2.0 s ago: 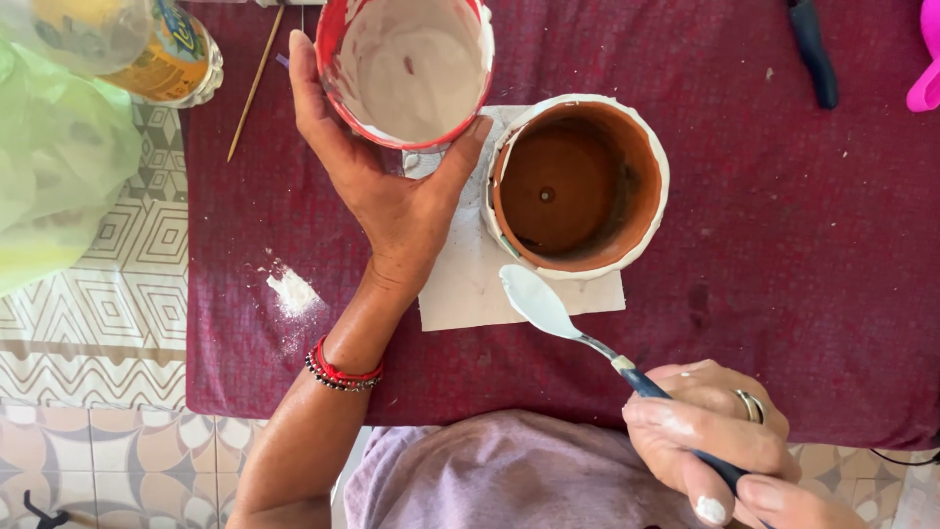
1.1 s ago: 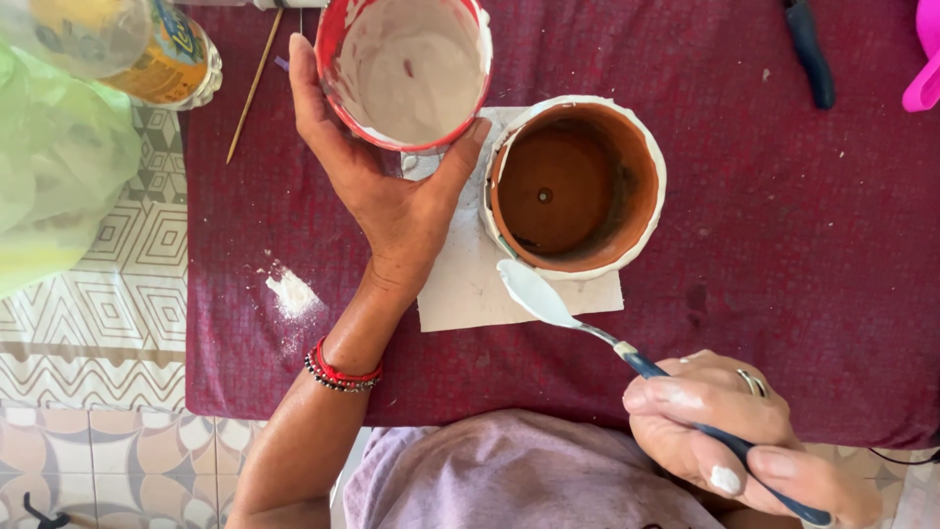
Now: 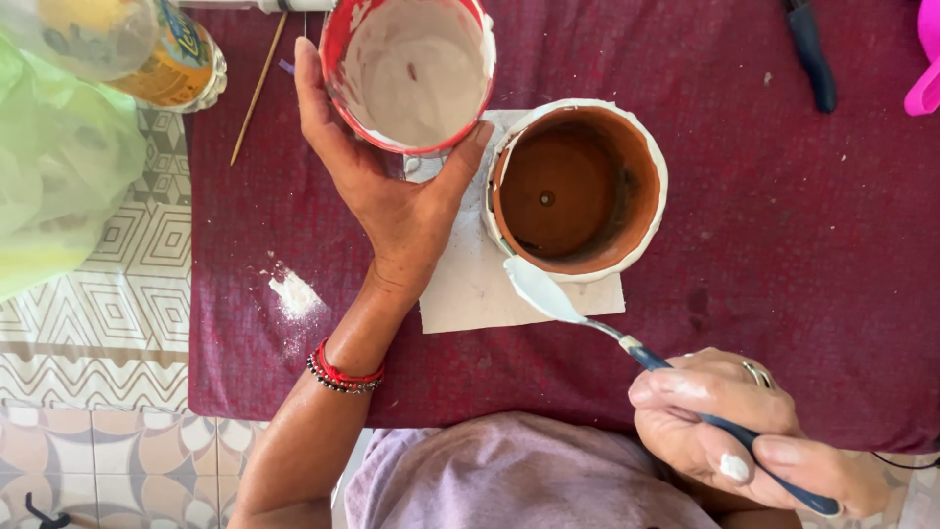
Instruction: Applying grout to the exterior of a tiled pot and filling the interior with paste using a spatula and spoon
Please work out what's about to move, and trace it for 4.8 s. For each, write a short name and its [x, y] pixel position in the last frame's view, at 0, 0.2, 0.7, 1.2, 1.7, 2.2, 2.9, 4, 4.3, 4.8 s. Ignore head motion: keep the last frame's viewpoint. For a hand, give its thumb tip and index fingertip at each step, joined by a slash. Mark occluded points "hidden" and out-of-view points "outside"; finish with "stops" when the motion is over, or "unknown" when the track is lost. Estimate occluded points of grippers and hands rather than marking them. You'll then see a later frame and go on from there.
red plastic cup of grout: [407, 69] [407, 68] [391, 64] [357, 56] [370, 56] [368, 63] [371, 66] stops
spoon with dark blue handle: [640, 353] [641, 353] [666, 345] [737, 125] [581, 302] [527, 307] [565, 316] [580, 288] [542, 297] [554, 281]
left hand: [479, 122]/[297, 60] [480, 121]/[297, 60] [468, 114]/[280, 55] [442, 102]/[250, 50] [445, 103]/[250, 51] [442, 101]/[248, 51] [442, 101]/[256, 52] stops
right hand: [747, 442]/[740, 398] [747, 440]/[727, 403] [764, 368]/[823, 387] outside [676, 337]/[747, 172] [579, 347]/[606, 241] [610, 285]/[593, 287] [698, 305]/[703, 218] [606, 298]/[638, 229] [620, 301]/[649, 222]

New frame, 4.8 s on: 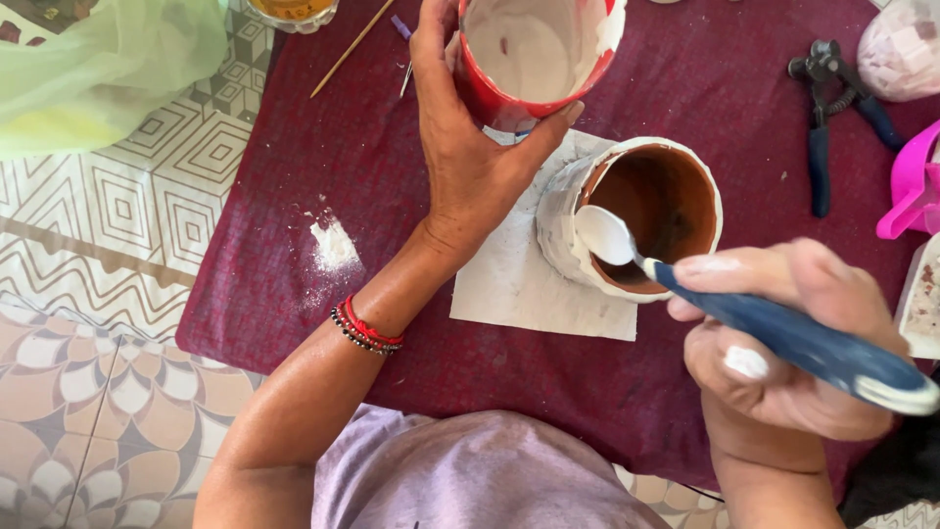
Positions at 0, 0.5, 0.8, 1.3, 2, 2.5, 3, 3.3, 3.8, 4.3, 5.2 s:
red plastic cup of grout: [536, 51] [536, 54] [537, 51] [535, 54] [534, 36] [602, 78] [615, 87] [608, 89] [617, 85] [595, 74] [521, 7]
spoon with dark blue handle: [676, 279] [679, 274] [682, 263] [678, 270] [817, 144] [742, 130] [711, 144] [690, 151] [685, 164] [719, 92] [699, 103]
left hand: [575, 105]/outside [575, 107]/outside [576, 107]/outside [575, 108]/outside [575, 102]/outside [587, 127]/[483, 48] [591, 138]/[482, 72] [594, 137]/[473, 67] [597, 136]/[478, 60] [585, 118]/[537, 9] [561, 85]/outside
right hand: [721, 311]/[817, 240] [720, 304]/[786, 234] [735, 292]/[761, 239] [714, 322]/[728, 257] outside/[914, 115] [872, 154]/[920, 137] [821, 173]/[863, 160] [794, 180]/[828, 170] [775, 205]/[807, 192] [864, 65]/[873, 60] [807, 30]/[796, 27]

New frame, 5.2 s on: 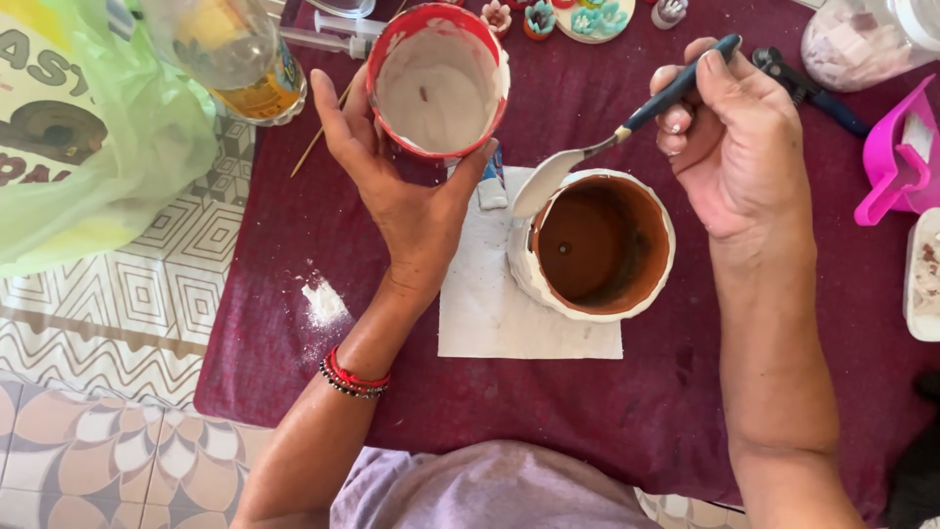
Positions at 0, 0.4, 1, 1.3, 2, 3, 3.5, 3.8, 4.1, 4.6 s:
spoon with dark blue handle: [624, 132] [631, 125] [638, 121] [637, 121] [615, 139] [614, 147] [608, 154] [607, 159] [609, 157] [618, 161]
right hand: [703, 57]/[693, 56] [709, 51]/[701, 48] [723, 44]/[709, 35] [722, 44]/[706, 34] [688, 60]/[660, 33] [682, 69]/[654, 36] [679, 72]/[648, 36] [679, 73]/[648, 38] [680, 73]/[650, 37] [691, 69]/[660, 39]

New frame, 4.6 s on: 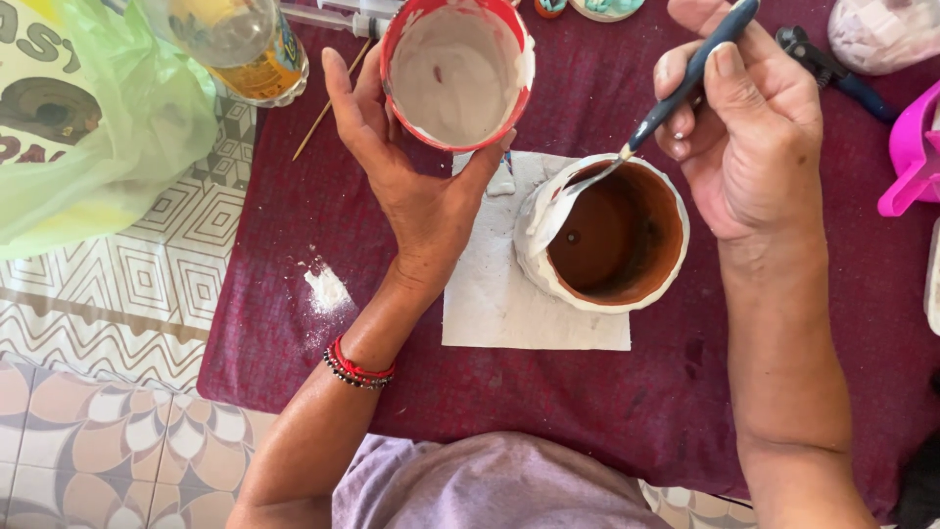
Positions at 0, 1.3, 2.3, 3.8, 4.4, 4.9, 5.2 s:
spoon with dark blue handle: [633, 144] [649, 129] [699, 89] [719, 87] [702, 91] [707, 90] [715, 92]
right hand: [717, 43]/[682, 12] [748, 33]/outside outside outside [831, 4]/outside outside/[811, 12] outside/[834, 16]

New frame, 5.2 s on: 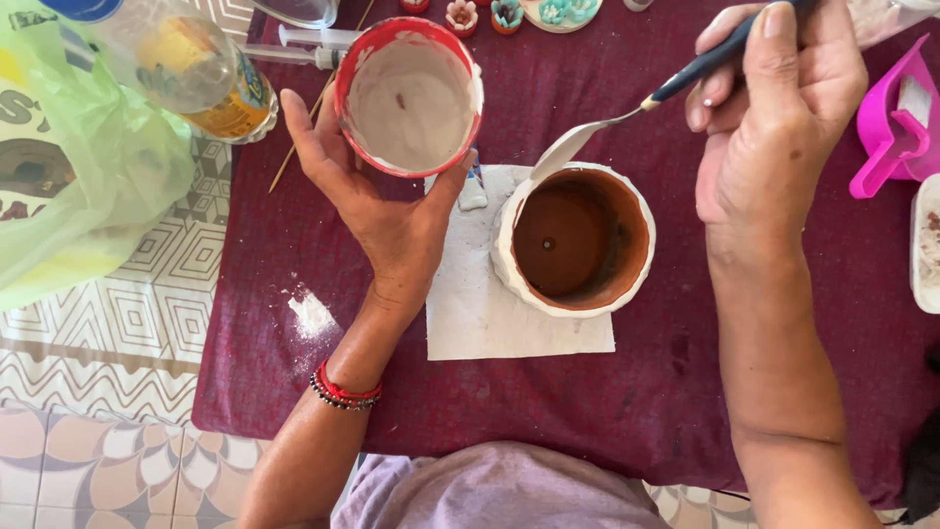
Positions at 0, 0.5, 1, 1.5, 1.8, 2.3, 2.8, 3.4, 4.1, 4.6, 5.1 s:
red plastic cup of grout: [408, 98] [408, 101] [405, 102] [453, 116] [449, 107] [326, 154] [344, 188] [348, 218] [351, 219] stops
spoon with dark blue handle: [654, 100] [681, 96] [701, 92] [599, 104] [541, 132] [404, 127] [418, 186] [409, 225] [409, 235] [407, 232] [421, 238]
small flat blue spatula: [473, 184] [473, 184] [473, 184] [473, 184] [473, 184] [473, 184] [473, 184] [466, 175] [480, 176] [479, 167] [555, 119]
left hand: [469, 149]/[281, 107] [470, 149]/[288, 110] [473, 152]/[296, 109] [485, 155]/[316, 104] [495, 163]/[310, 94] [397, 192]/[185, 152] [398, 231]/[214, 185] [400, 262]/[200, 226] [394, 273]/[234, 220] [400, 272]/[239, 222] [414, 339]/[358, 346]
right hand: [775, 1]/[754, 21] outside/[792, 2] outside [760, 82]/[790, 75] [644, 144]/[657, 101] [724, 140]/[720, 138] [560, 118]/[554, 106] [480, 156]/[441, 149] [483, 165]/[472, 142] [484, 140]/[469, 125] [590, 114]/[596, 113]

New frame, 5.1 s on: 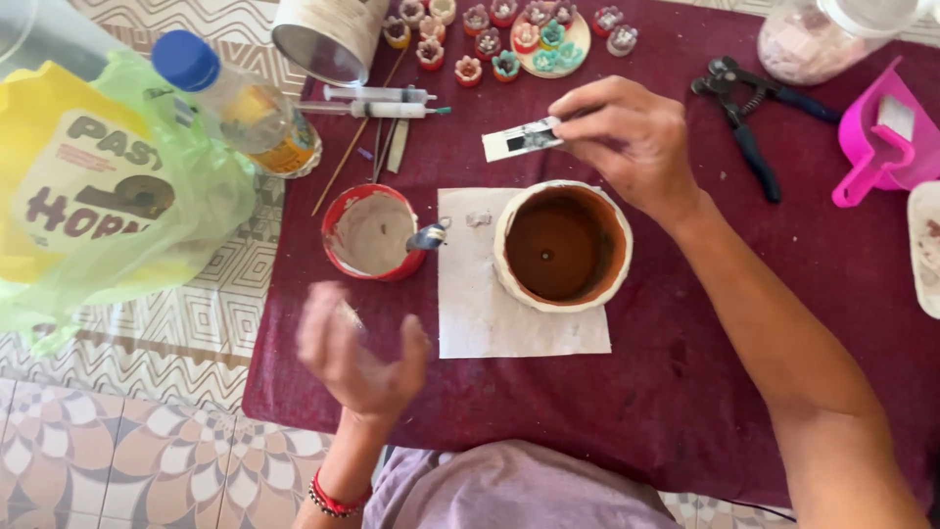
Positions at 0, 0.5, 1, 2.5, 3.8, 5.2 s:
small flat blue spatula: [523, 140] [632, 121] [680, 108] [586, 154] [597, 152] [605, 166]
tiled terracotta pot: [562, 245] [562, 245] [558, 242] [578, 244] [560, 243] [538, 227]
left hand: [413, 319]/[367, 321] [572, 270]/[593, 270] [566, 266]/[568, 267] [576, 344]/[566, 293] [568, 262]/[581, 244] [551, 253]/[558, 183]
right hand: [553, 135]/[556, 134] [647, 118]/[664, 123] [688, 107]/[711, 112] [595, 159]/[605, 154] [610, 150]/[613, 148] [609, 168]/[602, 172]

